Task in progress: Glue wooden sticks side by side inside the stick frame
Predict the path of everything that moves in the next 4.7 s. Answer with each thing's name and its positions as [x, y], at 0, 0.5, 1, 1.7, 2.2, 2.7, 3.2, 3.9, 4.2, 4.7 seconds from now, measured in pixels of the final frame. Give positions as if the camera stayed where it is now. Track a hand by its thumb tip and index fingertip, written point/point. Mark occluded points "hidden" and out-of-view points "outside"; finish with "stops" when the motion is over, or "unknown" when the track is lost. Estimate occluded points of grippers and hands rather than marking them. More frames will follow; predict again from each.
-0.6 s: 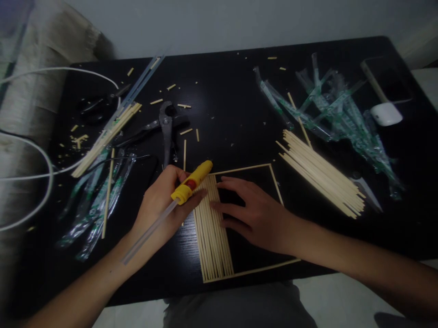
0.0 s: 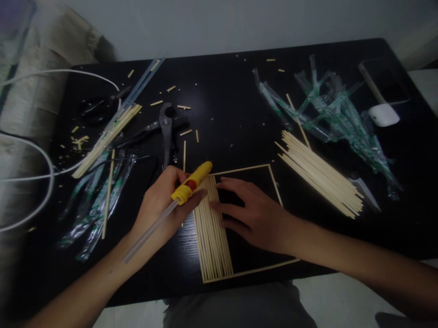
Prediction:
yellow hot glue gun: [192, 182] [192, 182] [191, 180] [163, 171] [166, 171] [165, 171] [165, 171] [165, 170] [168, 171] [176, 180]
thin wooden stick: hidden hidden hidden hidden hidden [356, 165] [231, 232] [229, 225] [226, 225] [225, 224]
left hand: [200, 191]/[183, 186] [199, 191]/[183, 186] [199, 189]/[184, 183] [180, 177]/[162, 177] [180, 176]/[162, 176] [178, 174]/[161, 176] [178, 174]/[160, 175] [178, 175]/[161, 175] [180, 176]/[163, 175] [186, 181]/[173, 180]
right hand: [222, 218]/[212, 208] [222, 218]/[211, 208] [220, 220]/[211, 205] [295, 172]/[290, 172] [294, 170]/[291, 170] [396, 161]/[377, 160] [233, 247]/[221, 254] [235, 217]/[224, 210] [228, 220]/[216, 208] [223, 221]/[217, 204]

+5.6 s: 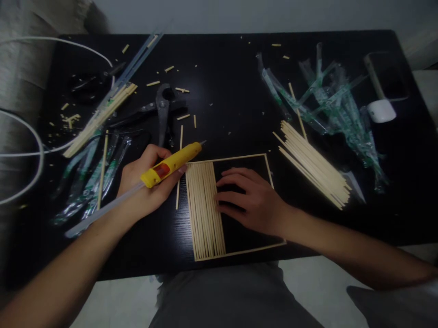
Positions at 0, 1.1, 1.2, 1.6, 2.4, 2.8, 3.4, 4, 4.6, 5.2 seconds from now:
yellow hot glue gun: [172, 164] [177, 172] [177, 173] [177, 172] [179, 173] [179, 173] [177, 173] [178, 170] [180, 170] [175, 168]
left hand: [183, 167]/[169, 164] [186, 179]/[171, 185] [187, 179]/[169, 185] [187, 177]/[167, 185] [189, 180]/[173, 187] [188, 180]/[173, 187] [188, 180]/[166, 188] [188, 178]/[175, 184] [189, 177]/[176, 184] [186, 175]/[171, 181]

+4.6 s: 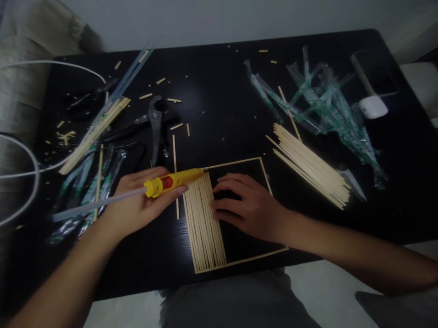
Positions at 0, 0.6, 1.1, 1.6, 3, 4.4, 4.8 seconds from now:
yellow hot glue gun: [174, 180] [170, 178] [170, 179] [173, 180] [189, 186] [159, 167] [155, 167]
left hand: [184, 187]/[172, 194] [180, 185]/[167, 192] [181, 186]/[167, 194] [183, 187]/[167, 196] [202, 199]/[185, 189] [176, 175]/[160, 180] [174, 172]/[161, 178]
right hand: [213, 212]/[213, 206] [213, 211]/[212, 207] [213, 211]/[213, 207] [213, 211]/[213, 208] [211, 236]/[208, 236] unknown

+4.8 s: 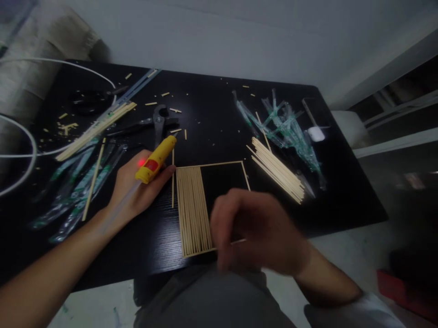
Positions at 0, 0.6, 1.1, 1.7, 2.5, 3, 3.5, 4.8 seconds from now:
yellow hot glue gun: [157, 159] [158, 159] [157, 158] [156, 158] [164, 166] [166, 170] [172, 174] [172, 172]
thin wooden stick: hidden hidden [286, 149] [210, 208] [206, 207] stops
left hand: [172, 166]/[159, 170] [172, 165]/[159, 171] [170, 163]/[158, 170] [169, 162]/[157, 168] [174, 170]/[165, 166] [175, 176]/[169, 175] [180, 177]/[170, 183] [180, 175]/[168, 183]

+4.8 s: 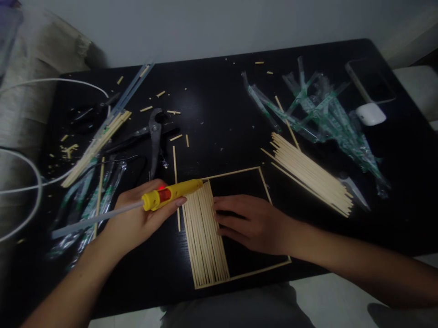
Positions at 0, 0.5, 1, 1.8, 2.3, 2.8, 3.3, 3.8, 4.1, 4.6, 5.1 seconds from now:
yellow hot glue gun: [172, 193] [172, 200] [175, 205] [174, 196] [171, 195] [175, 194] [172, 194] [172, 197] [164, 192] [160, 183] [161, 186]
left hand: [181, 198]/[170, 206] [180, 205]/[163, 213] [182, 209]/[174, 212] [183, 203]/[175, 205] [183, 201]/[175, 204] [184, 200]/[175, 204] [181, 201]/[173, 205] [182, 205]/[170, 211] [176, 198]/[169, 203] [170, 189]/[165, 190] [170, 192]/[162, 197]
right hand: [218, 227]/[215, 222] [218, 227]/[215, 222] [219, 227]/[215, 222] [218, 228]/[216, 223] [218, 228]/[216, 223] [218, 228]/[216, 222] [218, 228]/[216, 222] [218, 228]/[215, 223] [219, 229]/[215, 223] [219, 230]/[215, 221] [289, 174]/[290, 174]

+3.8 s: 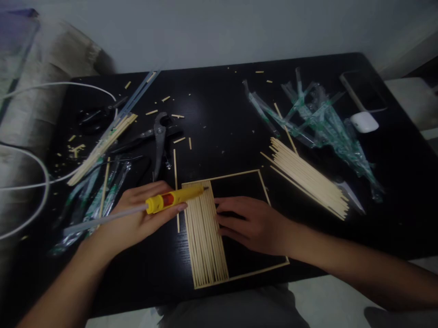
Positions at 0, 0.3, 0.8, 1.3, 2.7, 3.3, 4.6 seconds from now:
yellow hot glue gun: [175, 197] [168, 192] [164, 183] [165, 186] [165, 181] [166, 183] [173, 194]
left hand: [185, 205]/[173, 210] [179, 198]/[171, 203] [173, 189]/[168, 190] [173, 192]/[165, 196] [173, 185]/[164, 193] [174, 188]/[168, 192] [182, 198]/[176, 202]
right hand: [218, 228]/[215, 223] [219, 229]/[215, 223] [219, 230]/[215, 221] [287, 178]/[288, 177] [241, 223]/[223, 221] [224, 217]/[214, 215] [221, 222]/[216, 219]

